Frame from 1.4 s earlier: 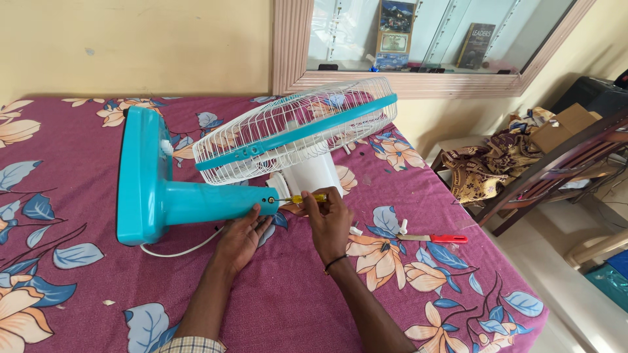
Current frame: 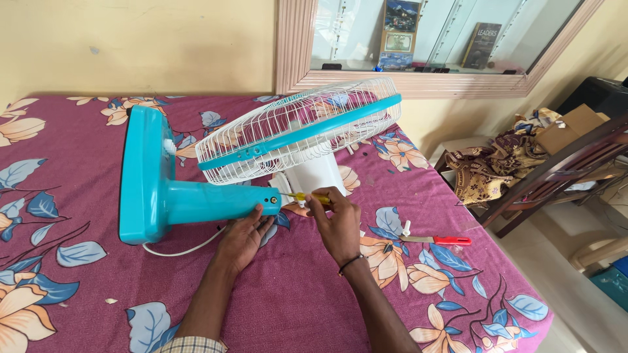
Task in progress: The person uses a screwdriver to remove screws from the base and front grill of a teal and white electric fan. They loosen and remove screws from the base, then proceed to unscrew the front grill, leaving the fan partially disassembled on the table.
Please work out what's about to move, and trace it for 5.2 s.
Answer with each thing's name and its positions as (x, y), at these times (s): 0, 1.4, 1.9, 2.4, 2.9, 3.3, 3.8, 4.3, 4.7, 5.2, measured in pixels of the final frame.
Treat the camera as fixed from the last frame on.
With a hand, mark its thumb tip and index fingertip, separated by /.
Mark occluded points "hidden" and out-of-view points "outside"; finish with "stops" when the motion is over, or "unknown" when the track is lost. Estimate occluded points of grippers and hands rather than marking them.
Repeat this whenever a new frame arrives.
yellow-handled screwdriver: (305, 197) (294, 204) (308, 202) (303, 199) (297, 201) (286, 202) (310, 194) (308, 198) (302, 200) (299, 203)
right hand: (308, 197)/(312, 195) (303, 211)/(296, 206) (316, 193)/(320, 197) (311, 193)/(315, 196) (295, 198)/(306, 196) (298, 208)/(288, 202) (319, 189)/(320, 189) (313, 199)/(314, 194) (309, 200)/(312, 202) (305, 201)/(309, 203)

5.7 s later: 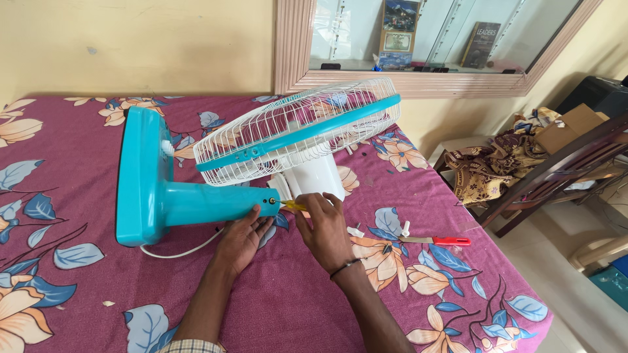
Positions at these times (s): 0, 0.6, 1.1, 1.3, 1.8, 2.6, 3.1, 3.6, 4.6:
right hand: (297, 212)/(299, 203) (307, 200)/(313, 200) (305, 201)/(311, 201) (298, 205)/(311, 196) (301, 207)/(302, 198) (311, 197)/(318, 189) (312, 197)/(316, 197) (307, 200)/(311, 194) (312, 197)/(314, 196)

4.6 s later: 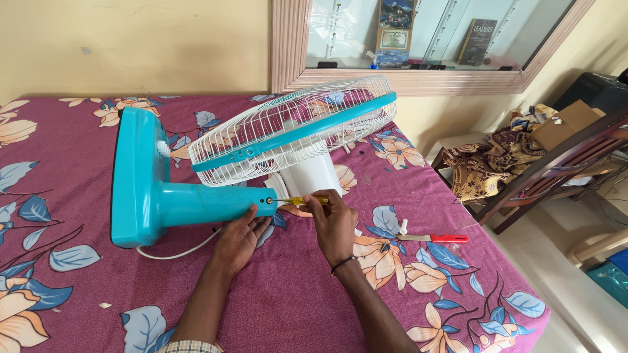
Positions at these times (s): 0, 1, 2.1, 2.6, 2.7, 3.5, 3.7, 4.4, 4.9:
yellow-handled screwdriver: (298, 200) (285, 204) (302, 201) (295, 203) (294, 203) (299, 201) (300, 201) (292, 201) (290, 205)
right hand: (308, 197)/(311, 196) (296, 210)/(293, 203) (308, 198)/(315, 199) (300, 203)/(309, 199) (299, 203)/(308, 199) (306, 200)/(311, 196) (308, 200)/(312, 199) (295, 202)/(301, 197) (301, 213)/(295, 212)

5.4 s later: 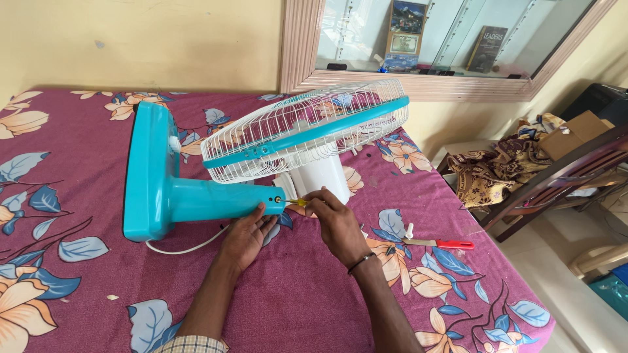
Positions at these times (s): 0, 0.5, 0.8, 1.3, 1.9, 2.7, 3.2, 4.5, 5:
yellow-handled screwdriver: (300, 202) (314, 202) (313, 201) (312, 199) (306, 197) (300, 189) (295, 195) (306, 200) (299, 201)
right hand: (320, 212)/(311, 212) (326, 195)/(328, 192) (324, 194)/(327, 195) (320, 198)/(324, 193) (314, 197)/(318, 193) (291, 187)/(299, 185) (306, 199)/(301, 189) (312, 201)/(318, 194) (301, 201)/(311, 195)

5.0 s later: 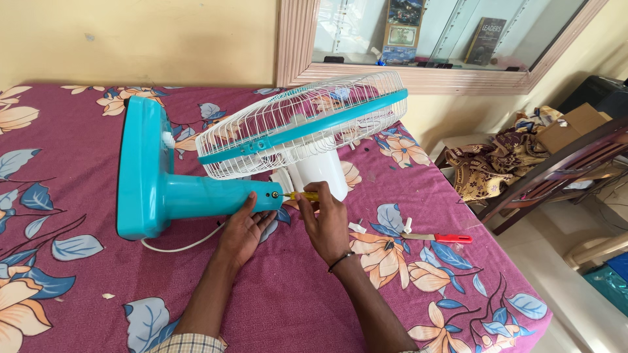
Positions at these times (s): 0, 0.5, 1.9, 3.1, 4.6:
yellow-handled screwdriver: (296, 195) (304, 191) (298, 195) (308, 191) (316, 199)
right hand: (298, 195)/(308, 189) (318, 197)/(312, 194) (303, 200)/(311, 187) (314, 192)/(324, 186) (327, 200)/(331, 195)

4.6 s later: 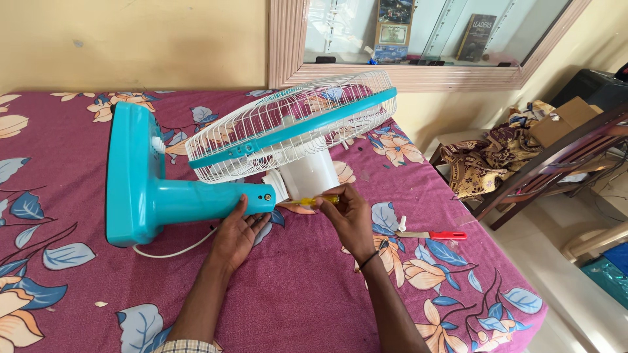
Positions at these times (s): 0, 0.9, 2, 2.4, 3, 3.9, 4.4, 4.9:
yellow-handled screwdriver: (308, 201) (336, 245) stops
right hand: (320, 201)/(324, 196) (294, 221)/(293, 212) (274, 207)/(272, 189) (270, 207)/(268, 190) (269, 205)/(266, 189) (270, 199)/(276, 192) (283, 202)/(284, 200) (277, 205)/(276, 188)

